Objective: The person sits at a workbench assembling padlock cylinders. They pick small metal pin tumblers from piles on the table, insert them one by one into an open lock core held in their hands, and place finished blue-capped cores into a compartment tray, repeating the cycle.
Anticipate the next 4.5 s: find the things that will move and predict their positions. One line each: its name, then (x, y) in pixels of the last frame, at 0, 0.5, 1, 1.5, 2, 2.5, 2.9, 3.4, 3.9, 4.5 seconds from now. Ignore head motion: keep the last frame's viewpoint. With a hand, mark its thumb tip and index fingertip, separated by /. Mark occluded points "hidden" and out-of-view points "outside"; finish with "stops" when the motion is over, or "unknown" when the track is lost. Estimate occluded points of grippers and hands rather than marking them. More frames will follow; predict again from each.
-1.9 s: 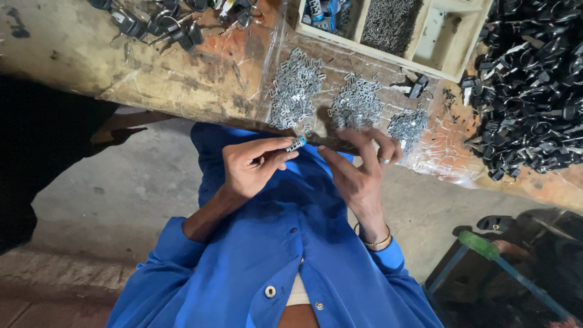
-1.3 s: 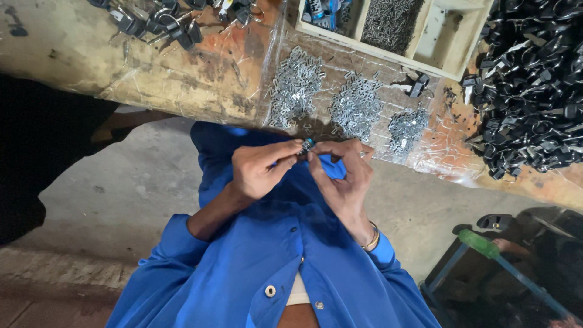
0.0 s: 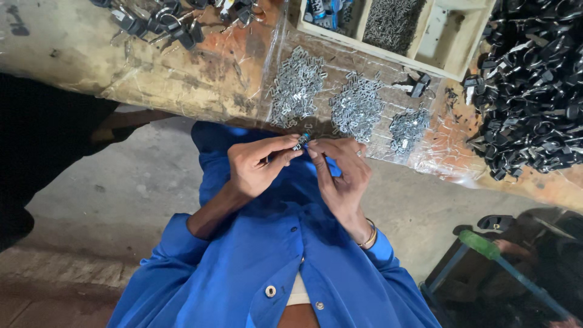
blue-capped lock core: (302, 141) (302, 141) (290, 139) (305, 142) (310, 147) (309, 156) (308, 150) (301, 183) hidden hidden
black-headed keys on a ring: (415, 85) (415, 85) (415, 85) (415, 85) (415, 85) (428, 94) (366, 152) (335, 186) (503, 114) hidden
left hand: (294, 153)/(292, 138) (293, 151)/(292, 142) (283, 149)/(282, 137) (299, 153)/(296, 138) (300, 157)/(302, 150) (307, 162)/(310, 147) (305, 150)/(308, 138) (296, 177)/(298, 166) (275, 102)/(266, 86) (269, 56)/(256, 40)
right hand: (312, 151)/(315, 146) (305, 155)/(308, 148) (314, 147)/(312, 139) (316, 152)/(319, 147) (307, 159)/(322, 140) (407, 100)/(421, 87) (343, 157)/(350, 143) (322, 189)/(323, 186) (483, 100)/(498, 88) (461, 92)/(481, 83)

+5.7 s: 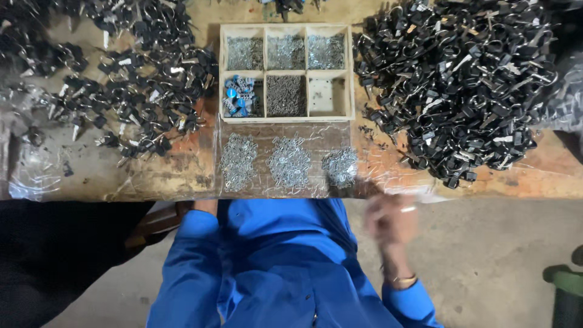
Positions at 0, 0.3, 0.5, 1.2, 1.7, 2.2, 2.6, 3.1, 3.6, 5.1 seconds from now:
blue-capped lock core: hidden hidden hidden hidden hidden hidden (271, 101) (272, 99) (276, 99) (286, 106)
blue-capped lock core: hidden hidden hidden hidden hidden hidden hidden (249, 89) (255, 113) (259, 120)
left hand: (234, 152)/(226, 146) (231, 163)/(225, 158) (234, 172)/(229, 166) (223, 201)/(224, 191) (234, 149)/(236, 144) (271, 108)/(264, 100) (269, 98)/(271, 96) (270, 96)/(272, 89) (281, 106)/(280, 89) (286, 113)/(283, 101)
right hand: (367, 196)/(372, 202) (323, 206)/(333, 195) (351, 203)/(363, 198) (399, 120)/(406, 116) (353, 142)/(366, 151) (337, 135)/(342, 131) (295, 99)/(296, 89) (304, 92)/(306, 84) (304, 96)/(306, 89) (297, 102)/(293, 98)

